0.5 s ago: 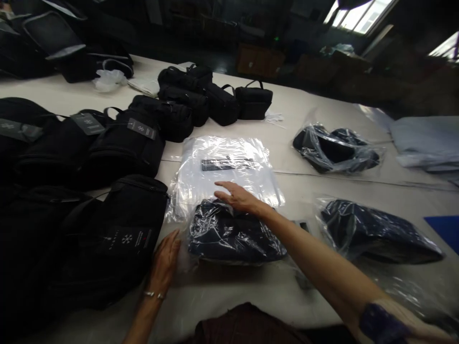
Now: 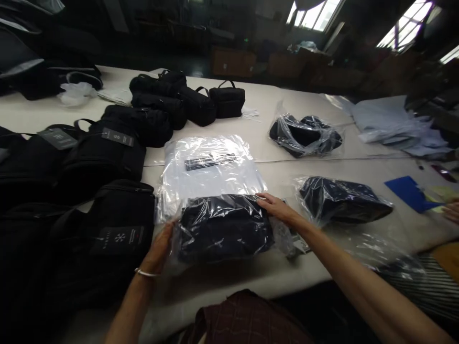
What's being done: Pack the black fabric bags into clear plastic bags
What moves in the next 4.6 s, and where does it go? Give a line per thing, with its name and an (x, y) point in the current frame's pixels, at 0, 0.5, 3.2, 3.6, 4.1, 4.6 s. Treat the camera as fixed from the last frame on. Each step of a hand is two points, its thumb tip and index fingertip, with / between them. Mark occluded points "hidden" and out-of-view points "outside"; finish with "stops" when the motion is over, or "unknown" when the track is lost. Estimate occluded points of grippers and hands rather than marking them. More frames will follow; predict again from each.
black bag wrapped in clear plastic with white label: (224, 229) (222, 238) (227, 250) (314, 181) (335, 188) (330, 190)
left hand: (176, 219)/(184, 217) (148, 264)/(165, 245) unknown
right hand: (256, 199)/(253, 196) (289, 254)/(285, 238) (290, 239)/(278, 230) (395, 188)/(371, 184) (385, 197)/(376, 197) (391, 225)/(387, 225)

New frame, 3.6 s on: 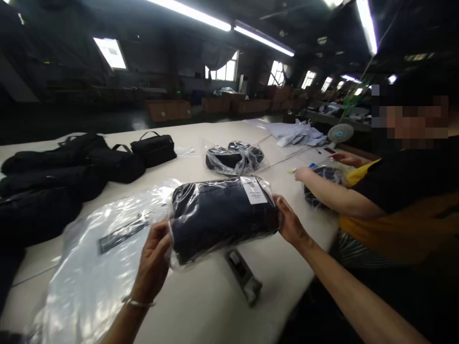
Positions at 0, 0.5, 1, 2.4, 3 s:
black bag wrapped in clear plastic with white label: (224, 216) (266, 200) (264, 203) (280, 182) (2, 242)
left hand: (170, 233)/(171, 227) (240, 203)/(238, 202) (234, 200)/(232, 200) (261, 210)/(253, 206) (249, 208)/(246, 210)
right hand: (278, 197)/(268, 197) (297, 193)/(295, 195) (315, 212)/(314, 212) (290, 226)/(286, 223) (290, 226)/(285, 224)

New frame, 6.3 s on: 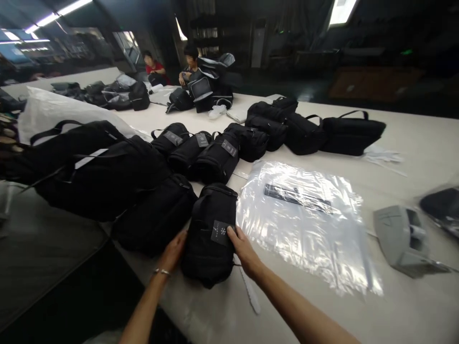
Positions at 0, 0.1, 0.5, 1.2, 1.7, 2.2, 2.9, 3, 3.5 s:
black fabric bag with hang tag: (211, 234) (214, 235) (321, 339) outside outside outside outside outside outside
left hand: (188, 231)/(193, 227) (194, 234)/(198, 225) outside/(277, 336) outside outside outside (390, 319)/(378, 299) (379, 308)/(364, 296) (381, 339)/(359, 327)
right hand: (230, 227)/(227, 220) (234, 225)/(227, 221) (350, 290)/(335, 301) outside unknown

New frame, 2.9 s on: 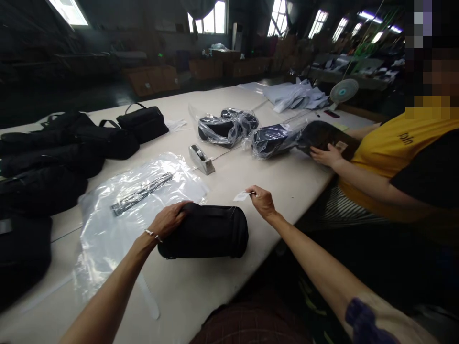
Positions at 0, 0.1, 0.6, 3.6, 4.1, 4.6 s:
black fabric bag with hang tag: (204, 231) (205, 232) (210, 254) hidden hidden hidden
left hand: (189, 210)/(191, 204) (184, 210)/(189, 209) (185, 224)/(191, 226) (25, 314)/(18, 314) unknown
right hand: (251, 197)/(245, 196) (240, 205)/(237, 206) (235, 214)/(232, 215) unknown

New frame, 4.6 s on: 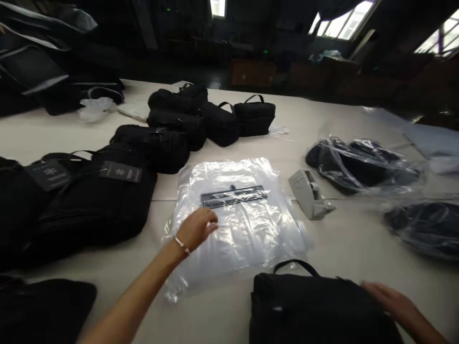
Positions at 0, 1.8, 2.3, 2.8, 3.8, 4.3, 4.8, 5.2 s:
black fabric bag with hang tag: hidden outside outside outside outside outside outside (339, 312)
clear plastic bag: hidden (294, 229) (287, 238) (289, 278) (303, 319) outside outside (339, 337)
left hand: (213, 225)/(214, 220) (239, 225)/(235, 229) (251, 269)/(252, 286) (241, 329)/(248, 335) outside/(229, 337) unknown

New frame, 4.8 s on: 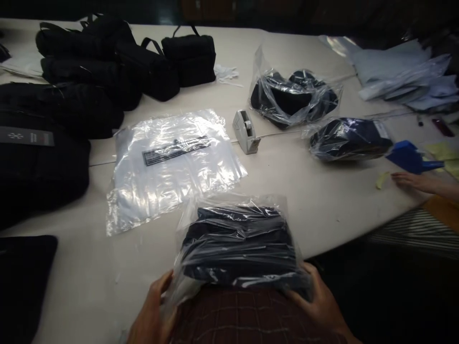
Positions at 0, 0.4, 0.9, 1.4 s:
black fabric bag with hang tag: (239, 247) (238, 205) (236, 221) (236, 228)
clear plastic bag: (239, 248) (240, 219) (230, 249) (229, 260)
left hand: (176, 302)/(171, 279) (190, 243)/(182, 245) (155, 291)/(159, 269) (147, 278)/(132, 242)
right hand: (293, 288)/(294, 269) (293, 237)/(298, 241) (315, 291)/(307, 279) (318, 305)/(313, 300)

